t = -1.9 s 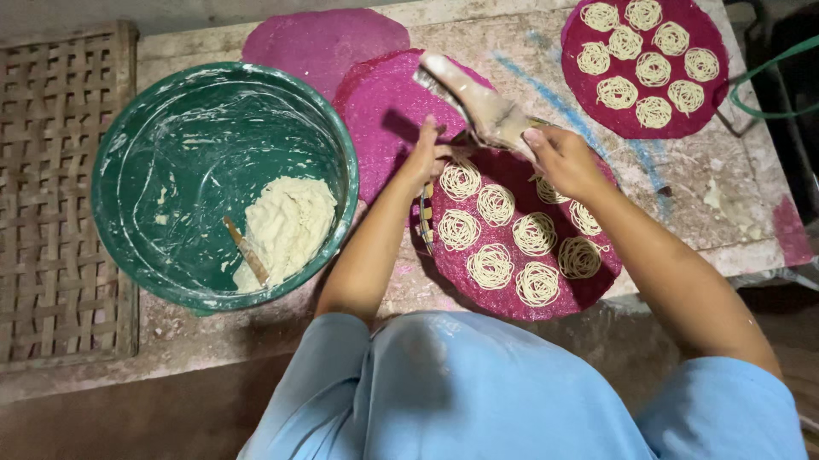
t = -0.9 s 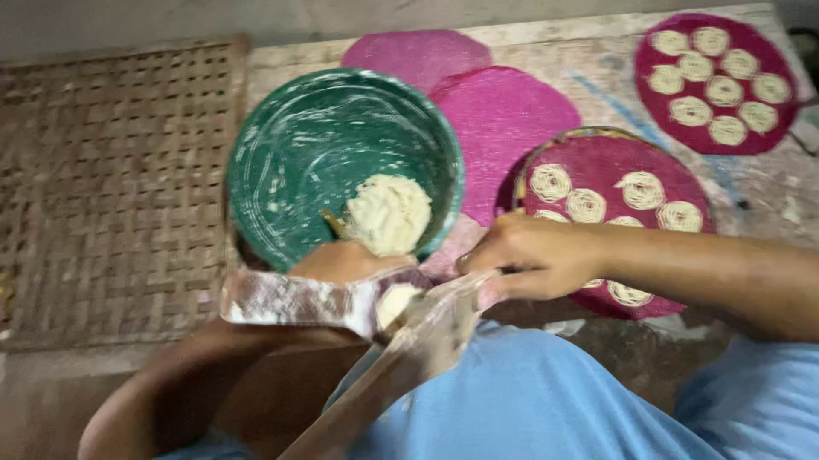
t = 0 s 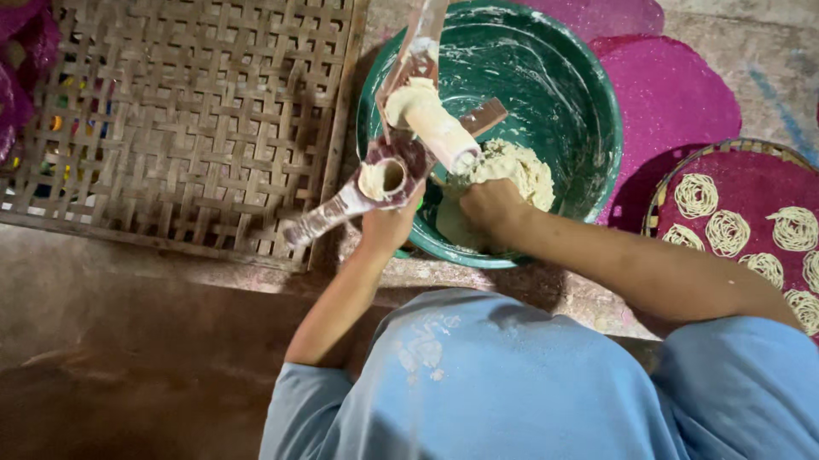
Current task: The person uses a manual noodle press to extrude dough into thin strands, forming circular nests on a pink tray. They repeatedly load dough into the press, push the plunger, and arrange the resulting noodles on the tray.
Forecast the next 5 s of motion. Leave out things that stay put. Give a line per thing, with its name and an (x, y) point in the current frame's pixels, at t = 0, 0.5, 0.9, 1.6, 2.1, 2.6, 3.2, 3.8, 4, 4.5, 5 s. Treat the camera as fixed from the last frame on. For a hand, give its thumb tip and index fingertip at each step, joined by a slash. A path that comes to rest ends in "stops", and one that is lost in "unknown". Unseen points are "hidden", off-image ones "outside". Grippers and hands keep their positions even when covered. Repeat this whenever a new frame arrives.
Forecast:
wooden hand noodle press: (394, 160) (411, 168) (410, 162) (467, 179) (461, 163) (449, 148) (418, 115) (441, 105) (416, 73) (651, 235) (712, 316)
flat dough spatula: (445, 185) (501, 195) (521, 249) (487, 196) (488, 179) (489, 178) (534, 138) (493, 115) (475, 165) (440, 201) (440, 201)
left hand: (425, 176)/(415, 148) (446, 172)/(429, 148) (444, 164)/(420, 140) (491, 225)/(490, 162) (480, 193)/(481, 138) (463, 168)/(465, 102) (441, 133)/(438, 103) (461, 117)/(457, 53) (426, 101)/(402, 49) (576, 270)/(591, 253) (660, 346)/(676, 316)
right hand: (475, 221)/(485, 220) (527, 218)/(530, 211) (543, 257)/(516, 239) (528, 205)/(517, 195) (524, 194)/(500, 171) (557, 201)/(527, 172) (589, 174)/(585, 149) (528, 165)/(523, 132) (518, 201)/(507, 176) outside/(781, 126) (769, 372)/outside

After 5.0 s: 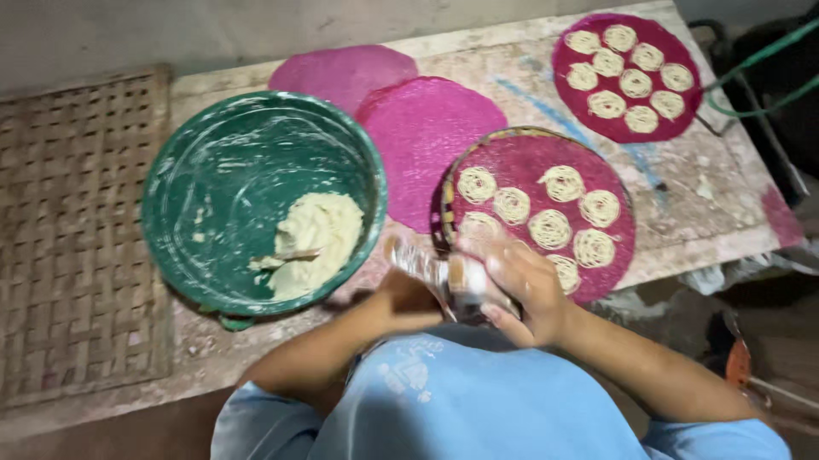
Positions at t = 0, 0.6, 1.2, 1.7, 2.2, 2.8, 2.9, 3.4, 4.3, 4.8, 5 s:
wooden hand noodle press: (458, 279) (679, 233) (623, 198) (526, 237) (524, 210) (532, 202) (533, 191) (523, 189) (473, 178) (471, 177) (483, 168)
round woven bamboo tray: (535, 215) (524, 221) (513, 218) (518, 205) stops
dark pink round mesh mat: (543, 220) (528, 226) (518, 213) (523, 200) stops
left hand: (461, 320)/(469, 289) (493, 141)/(494, 133) (435, 238)/(415, 203) (452, 150)/(499, 141) (444, 139)/(458, 138) (444, 137)/(457, 138) (450, 129)/(463, 130) (470, 200)/(480, 195) (384, 132)/(407, 135) (377, 134)/(398, 137) (390, 126)/(411, 127)
right hand: (482, 308)/(485, 257) (626, 320)/(618, 282) (590, 281)/(594, 243) (592, 272)/(546, 308) (569, 236)/(571, 278) (571, 222)/(577, 270) (576, 215)/(584, 260) (561, 212)/(559, 239) (515, 193)/(524, 227) (508, 187)/(522, 223) (518, 176)/(534, 208)

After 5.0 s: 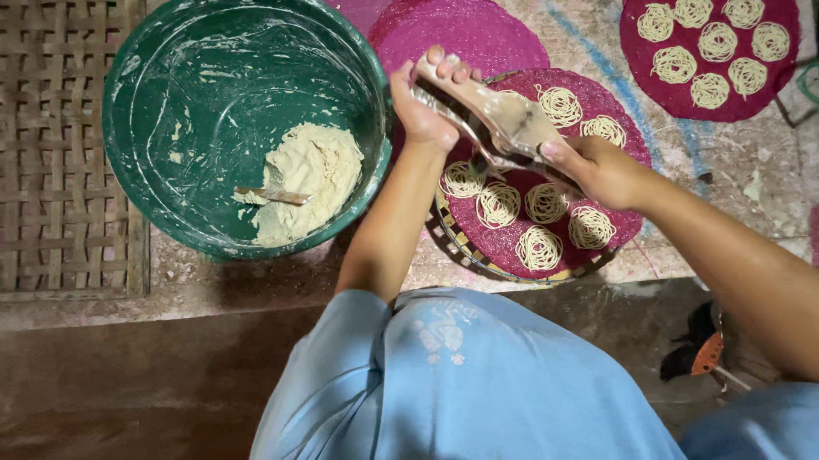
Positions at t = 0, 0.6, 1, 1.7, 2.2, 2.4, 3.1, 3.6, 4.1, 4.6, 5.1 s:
wooden hand noodle press: (509, 128) (525, 114) (608, 146) (726, 244) (714, 248) (719, 250) (736, 284) (723, 274) (579, 226) (547, 204) (555, 193)
bright pink round mesh mat: (463, 41) (463, 41) (463, 41) (463, 41) (509, 44) (546, 14) (570, 155) (549, 166) stops
left hand: (407, 56)/(433, 62) (450, 169)/(455, 132) (449, 191)/(466, 180) (404, 157)/(398, 119) (435, 60)/(438, 25) (468, 5)/outside (564, 235)/(596, 222) (537, 260)/(559, 251) (496, 99)/(560, 116) (451, 119)/(474, 141) (452, 110)/(480, 133)
right hand: (548, 145)/(557, 183) (563, 153)/(547, 176) (616, 209)/(581, 212) (723, 302)/(680, 268) (709, 305)/(671, 256) (713, 309)/(672, 256) (726, 341)/(693, 287) (717, 330)/(679, 277) (626, 241)/(589, 280) (589, 222)/(590, 258) (596, 211)/(598, 239)

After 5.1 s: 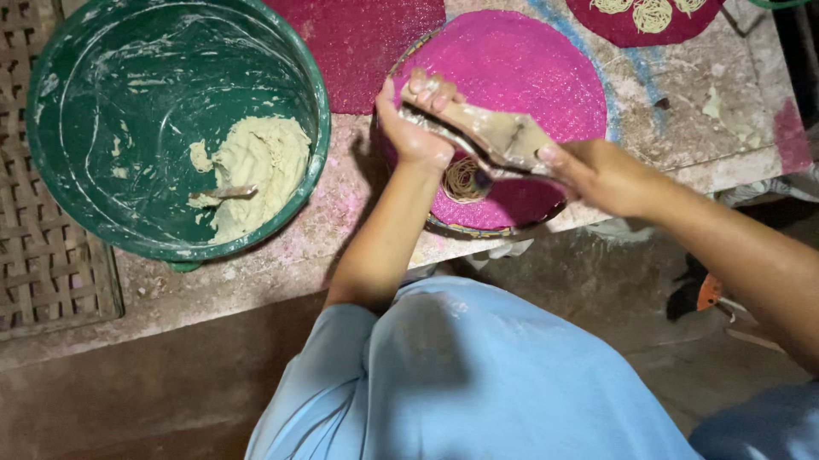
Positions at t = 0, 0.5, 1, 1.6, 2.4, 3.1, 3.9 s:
wooden hand noodle press: (502, 141) (506, 118) (549, 156) (558, 132) (567, 127) (461, 134) (156, 209)
left hand: (383, 74)/(414, 92) (442, 101)/(470, 129) (434, 64)/(484, 69) (458, 53)/(484, 77) (505, 91)/(526, 125) (460, 178)/(475, 143) (100, 233)/(151, 215)
right hand: (544, 151)/(555, 182) (549, 140)/(542, 148) (597, 167)/(599, 215) (606, 152)/(606, 166) (615, 148)/(615, 165) (533, 202)/(547, 146) (257, 163)/(248, 150)

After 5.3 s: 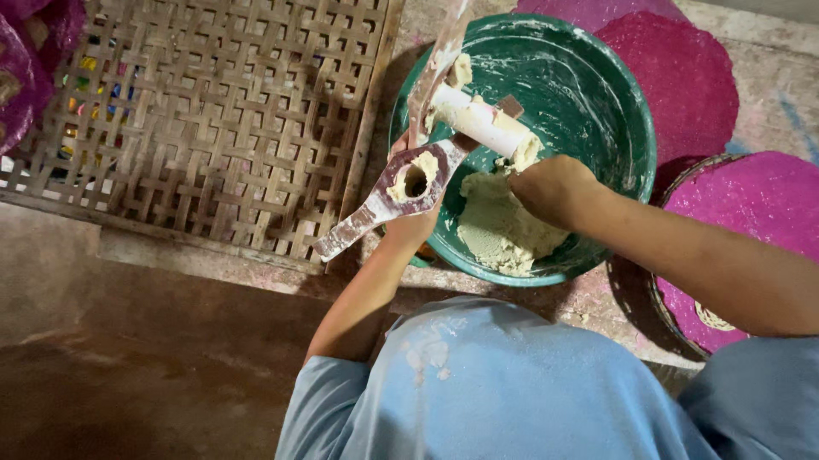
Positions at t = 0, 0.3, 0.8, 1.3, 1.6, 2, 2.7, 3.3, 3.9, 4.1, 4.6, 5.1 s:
wooden hand noodle press: (422, 153) (420, 157) (455, 151) (487, 178) (474, 119) (495, 110) (505, 184) (491, 168) (475, 127) (458, 110) (450, 93) (466, 111)
flat dough spatula: (509, 176) (526, 180) (564, 190) (526, 202) (536, 132) (542, 154) (522, 206) (516, 199) (542, 130) (491, 161) (523, 168) (577, 94)
left hand: (447, 167)/(416, 120) (445, 162)/(425, 127) (481, 151)/(478, 113) (491, 208)/(500, 173) (485, 147)/(478, 108) (500, 145)/(469, 65) (525, 208)/(532, 141) (489, 192)/(511, 141) (489, 134)/(492, 90) (478, 133)/(469, 71) (450, 125)/(452, 85) (450, 170)/(464, 143)
right hand: (532, 193)/(537, 197) (537, 235)/(538, 231) (608, 206)/(580, 189) (578, 219)/(570, 209) (583, 189)/(574, 144) (566, 180)/(568, 144) (558, 217)/(555, 205) (585, 219)/(573, 210) (579, 176)/(575, 128) (528, 207)/(524, 166) (557, 206)/(545, 194) (628, 135)/(620, 101)

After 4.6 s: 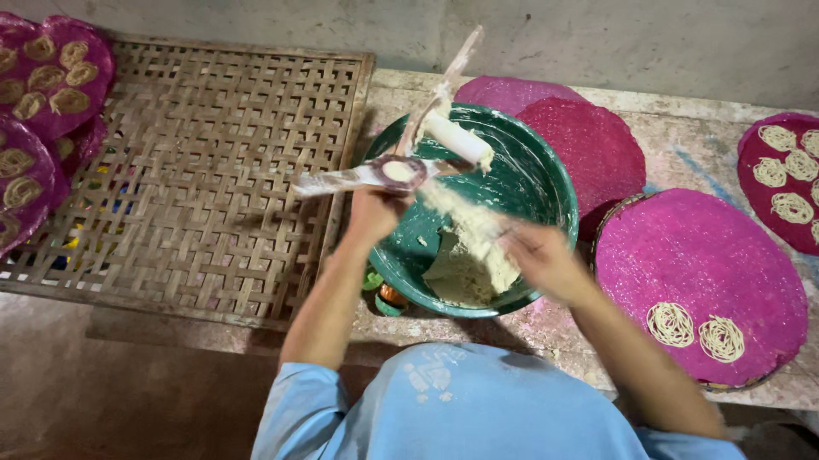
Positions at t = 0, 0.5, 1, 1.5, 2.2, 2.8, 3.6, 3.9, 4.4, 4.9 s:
wooden hand noodle press: (403, 164) (412, 172) (421, 153) (428, 173) (673, 310) (752, 362) outside outside (774, 345) (722, 308)
flat dough spatula: (471, 217) (502, 155) (464, 170) (440, 157) (431, 238) stops
round woven bamboo tray: (697, 290) (697, 290) (697, 290) (697, 290) (697, 290) (697, 290) (642, 272) (645, 268) (722, 275) (722, 275)
bright pink round mesh mat: (701, 286) (701, 286) (701, 286) (701, 286) (701, 286) (701, 286) (648, 271) (648, 269) (728, 274) (728, 274)
left hand: (406, 188)/(404, 158) (404, 219)/(414, 198) (440, 193)/(443, 188) (442, 214)/(442, 192) (621, 338)/(616, 292) (732, 365)/(720, 335) (552, 261)/(533, 233) (556, 260)/(550, 227) (700, 267)/(746, 231) (637, 229)/(657, 222)
right hand: (499, 241)/(489, 233) (540, 178)/(529, 155) (478, 199)/(474, 175) (475, 207)/(466, 195) (807, 321)/(804, 258) outside outside outside outside/(745, 405) (780, 346)/(739, 376)

